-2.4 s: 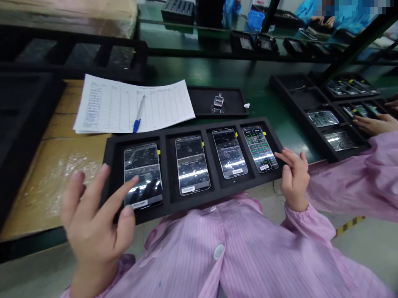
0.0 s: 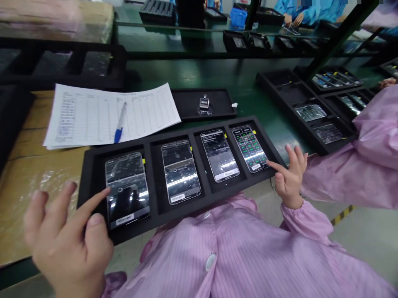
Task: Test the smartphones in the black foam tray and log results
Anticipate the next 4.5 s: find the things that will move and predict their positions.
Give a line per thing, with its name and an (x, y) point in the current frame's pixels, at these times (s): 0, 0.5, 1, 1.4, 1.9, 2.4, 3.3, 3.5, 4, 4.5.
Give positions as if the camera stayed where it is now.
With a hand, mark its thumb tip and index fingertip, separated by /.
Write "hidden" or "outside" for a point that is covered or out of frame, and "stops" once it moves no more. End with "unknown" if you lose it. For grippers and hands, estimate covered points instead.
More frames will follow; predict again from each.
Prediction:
smartphone with yellow tab: (127, 190) (127, 190) (127, 190) (127, 190) (127, 190) (127, 190) (121, 195) (99, 188) (44, 204) (91, 199)
left hand: (104, 214)/(103, 190) (98, 214)/(97, 186) (83, 208)/(86, 188) (93, 201)/(94, 186) (97, 200)/(97, 184) (95, 203)/(96, 187) (120, 196)/(121, 173) (111, 197)/(94, 174) (114, 215)/(56, 214) (100, 195)/(88, 177)
right hand: (279, 176)/(268, 165) (274, 151)/(267, 143) (252, 148)/(254, 136) (259, 147)/(256, 141) (260, 147)/(255, 143) (259, 149)/(256, 143) (251, 155)/(248, 149) (183, 220)/(176, 205) (147, 230)/(159, 220) (208, 175)/(210, 186)

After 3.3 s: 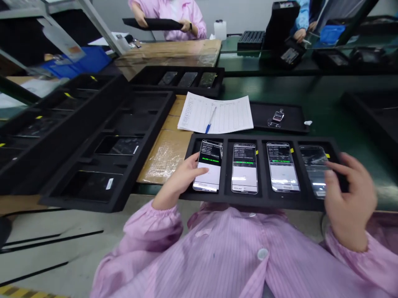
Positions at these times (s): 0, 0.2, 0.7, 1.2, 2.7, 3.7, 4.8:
smartphone with yellow tab: (208, 166) (208, 156) (201, 154) (199, 161) (209, 164) stops
smartphone with yellow tab: (244, 168) (244, 168) (244, 168) (244, 168) (235, 147) (246, 164) (250, 164)
smartphone with yellow tab: (282, 166) (282, 166) (282, 166) (282, 166) (282, 166) (282, 166) (303, 143)
small SIM cards: hidden hidden hidden (288, 172) hidden (360, 177) hidden
left hand: (212, 166)/(210, 152) (216, 164)/(207, 147) (224, 174)/(203, 161) (206, 161)/(199, 148) (245, 157)/(233, 143) (246, 167)/(242, 150) (318, 159)/(294, 130)
right hand: (325, 174)/(323, 167) (253, 202)/(246, 189) (232, 195)/(233, 193) (282, 175)/(277, 186) (279, 187)/(274, 197) (360, 184)/(353, 199) (315, 191)/(300, 184)

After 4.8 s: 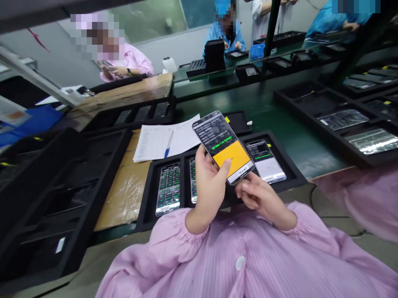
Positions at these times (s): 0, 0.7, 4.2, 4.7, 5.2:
smartphone with yellow tab: (223, 147) (236, 169) (229, 173) stops
small SIM cards: hidden (299, 150) (236, 124) stops
left hand: (232, 158)/(212, 139) (237, 170)/(229, 153) unknown
right hand: (241, 185)/(238, 182) (303, 152)/(302, 160) (282, 158)/(279, 148) unknown

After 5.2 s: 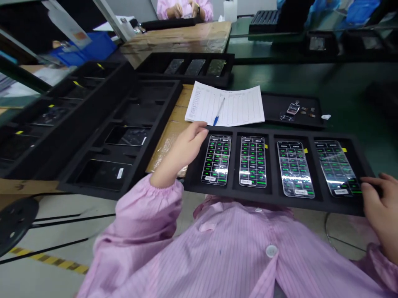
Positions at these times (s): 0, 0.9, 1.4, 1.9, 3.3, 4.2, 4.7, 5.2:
left hand: (208, 132)/(211, 125) (228, 139)/(230, 127) (229, 149)/(229, 128) (226, 153)/(226, 128) (263, 142)/(265, 126) (261, 153)/(274, 132) (261, 147)/(269, 125) (206, 166)/(214, 156)
right hand: (366, 186)/(354, 178) (361, 161)/(339, 159) unknown

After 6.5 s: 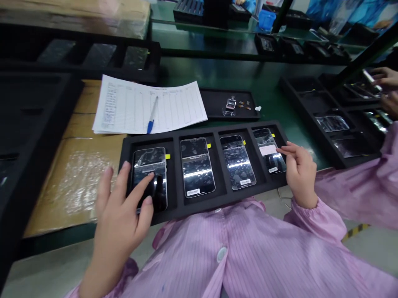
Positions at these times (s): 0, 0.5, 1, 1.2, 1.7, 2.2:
black foam tray: (208, 169) (208, 169) (208, 169) (218, 169) (214, 172) (214, 172)
right hand: (289, 156)/(279, 151) (296, 154)/(292, 142) (294, 153)/(294, 141) (298, 153)/(294, 144) (235, 102)/(227, 101) (238, 100)/(229, 102)

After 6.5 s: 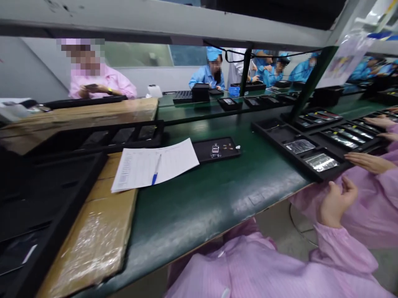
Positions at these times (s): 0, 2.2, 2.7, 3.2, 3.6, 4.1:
black foam tray with notched slots: hidden hidden (260, 212) (223, 207) (219, 205) (217, 208)
black smartphone with white label: hidden hidden (236, 225) (155, 229) (157, 227) (161, 224)
smartphone with wrinkled screen film: hidden hidden (262, 203) (201, 211) stops

